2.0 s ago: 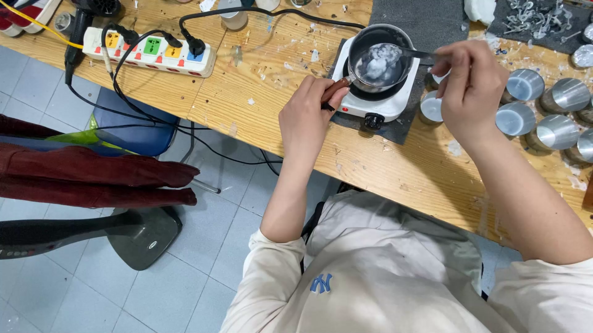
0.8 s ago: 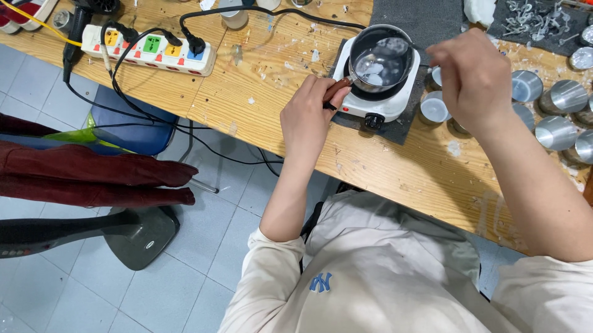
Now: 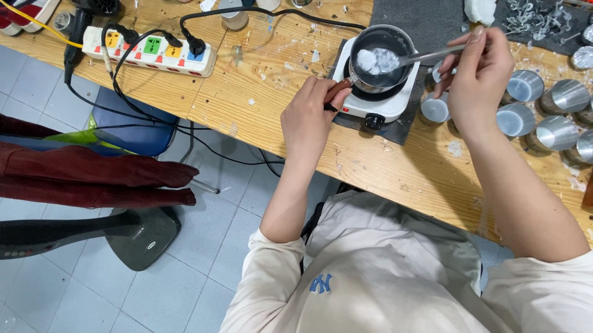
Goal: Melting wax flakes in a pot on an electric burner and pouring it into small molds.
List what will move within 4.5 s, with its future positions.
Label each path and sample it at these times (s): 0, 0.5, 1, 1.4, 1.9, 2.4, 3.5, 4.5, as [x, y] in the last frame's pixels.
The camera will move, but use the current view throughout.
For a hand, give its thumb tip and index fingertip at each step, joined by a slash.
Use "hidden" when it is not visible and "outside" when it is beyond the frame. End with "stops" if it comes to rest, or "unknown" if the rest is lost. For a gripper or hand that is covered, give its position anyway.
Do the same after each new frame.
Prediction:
metal spoon: [421, 57] [404, 52] [419, 59] [406, 61] [407, 51] [419, 65] [397, 69] [414, 70]
right hand: [475, 36]/[456, 50] [419, 65]/[424, 66] [465, 39]/[446, 53] [431, 59]/[434, 66] [412, 66]/[421, 63] [454, 38]/[437, 59] [396, 82]/[412, 86] [411, 83]/[426, 85]

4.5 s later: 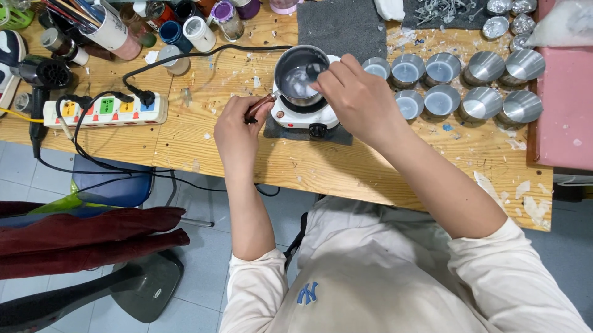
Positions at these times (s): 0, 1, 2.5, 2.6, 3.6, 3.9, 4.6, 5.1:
metal spoon: [314, 74] [309, 65] [305, 60] [311, 68] [301, 66] [303, 83] [314, 70] [325, 66]
left hand: [271, 104]/[260, 101] [272, 105]/[260, 101] [274, 108]/[262, 104] [274, 108]/[262, 104] [272, 109]/[260, 104] [276, 108]/[264, 105] [280, 110]/[267, 108] [281, 112]/[269, 109]
right hand: [316, 85]/[328, 85] [313, 75]/[326, 72] [308, 62]/[322, 63] [313, 66]/[330, 68] [316, 71]/[315, 70] [313, 86]/[314, 79] [318, 71]/[325, 71] [335, 61]/[350, 68]

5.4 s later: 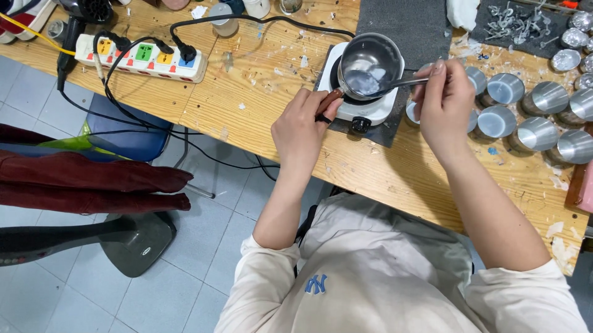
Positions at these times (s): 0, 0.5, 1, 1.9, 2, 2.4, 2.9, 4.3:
metal spoon: [404, 82] [413, 66] [413, 58] [404, 74] [404, 72] [410, 67] [411, 66] [355, 44]
right hand: [437, 64]/[423, 78] [461, 47]/[439, 59] [461, 50]/[447, 61] [439, 51]/[423, 68] [445, 51]/[427, 66] [458, 50]/[438, 59] [457, 45]/[439, 56] [355, 12]/[359, 13]

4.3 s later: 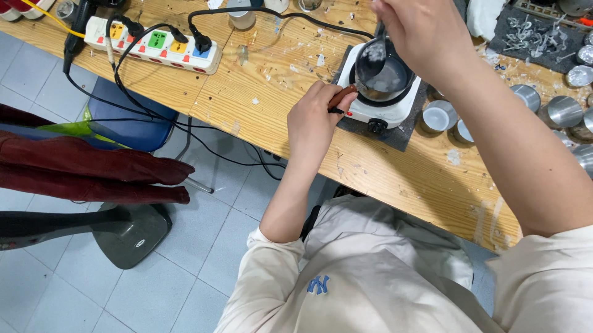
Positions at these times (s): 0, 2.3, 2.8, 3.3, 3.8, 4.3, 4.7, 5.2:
metal spoon: [379, 41] hidden [393, 47] [424, 60] [398, 59] [414, 62] [410, 44] [418, 75]

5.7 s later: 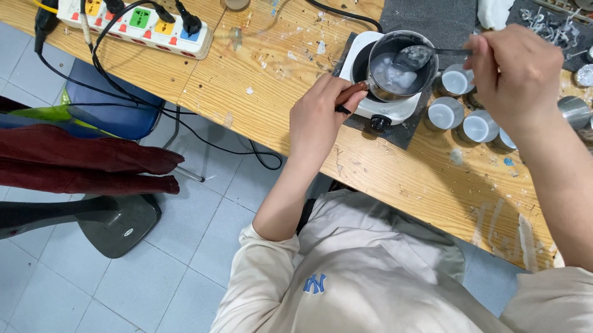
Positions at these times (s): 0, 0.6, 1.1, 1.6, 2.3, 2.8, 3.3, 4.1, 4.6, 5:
small steel pot with wooden handle: [401, 66] [403, 63] [404, 57] [402, 50] [399, 52] [399, 53] [400, 52] [401, 53] [401, 51] [396, 53]
metal spoon: [435, 53] [436, 59] [435, 56] [430, 73] [431, 55] [432, 62] [433, 74] [439, 58] [436, 70] [440, 48]
left hand: [364, 95]/[347, 92] [365, 93]/[349, 89] [364, 92]/[351, 84] [362, 90]/[350, 77] [359, 91]/[347, 79] stops
right hand: [479, 36]/[476, 52] [488, 50]/[465, 57] [458, 70]/[463, 70] [482, 58]/[457, 72] [477, 65]/[460, 66] [462, 66]/[455, 77] [461, 71]/[453, 72] [472, 60]/[465, 64] [476, 58]/[459, 64] [479, 56]/[467, 57]

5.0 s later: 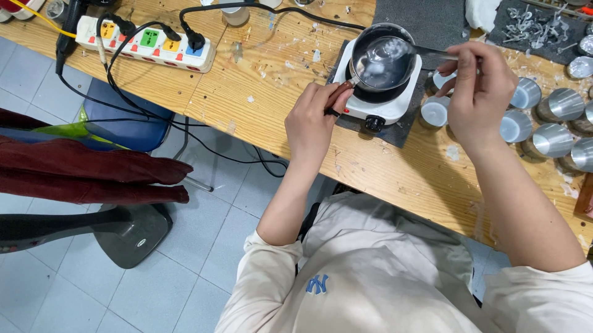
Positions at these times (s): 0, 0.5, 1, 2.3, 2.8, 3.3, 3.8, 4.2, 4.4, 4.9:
metal spoon: [424, 51] [410, 57] [425, 65] [424, 69] [429, 52] [411, 64] [400, 66] [404, 46] [405, 45] [378, 46]
right hand: [462, 55]/[452, 57] [429, 65]/[431, 67] [466, 54]/[448, 61] [457, 60]/[449, 71] [474, 48]/[461, 56] [435, 71]/[432, 73] [425, 60]/[424, 66] [428, 36]/[428, 41] [425, 25]/[428, 30] [397, 24]/[397, 27]

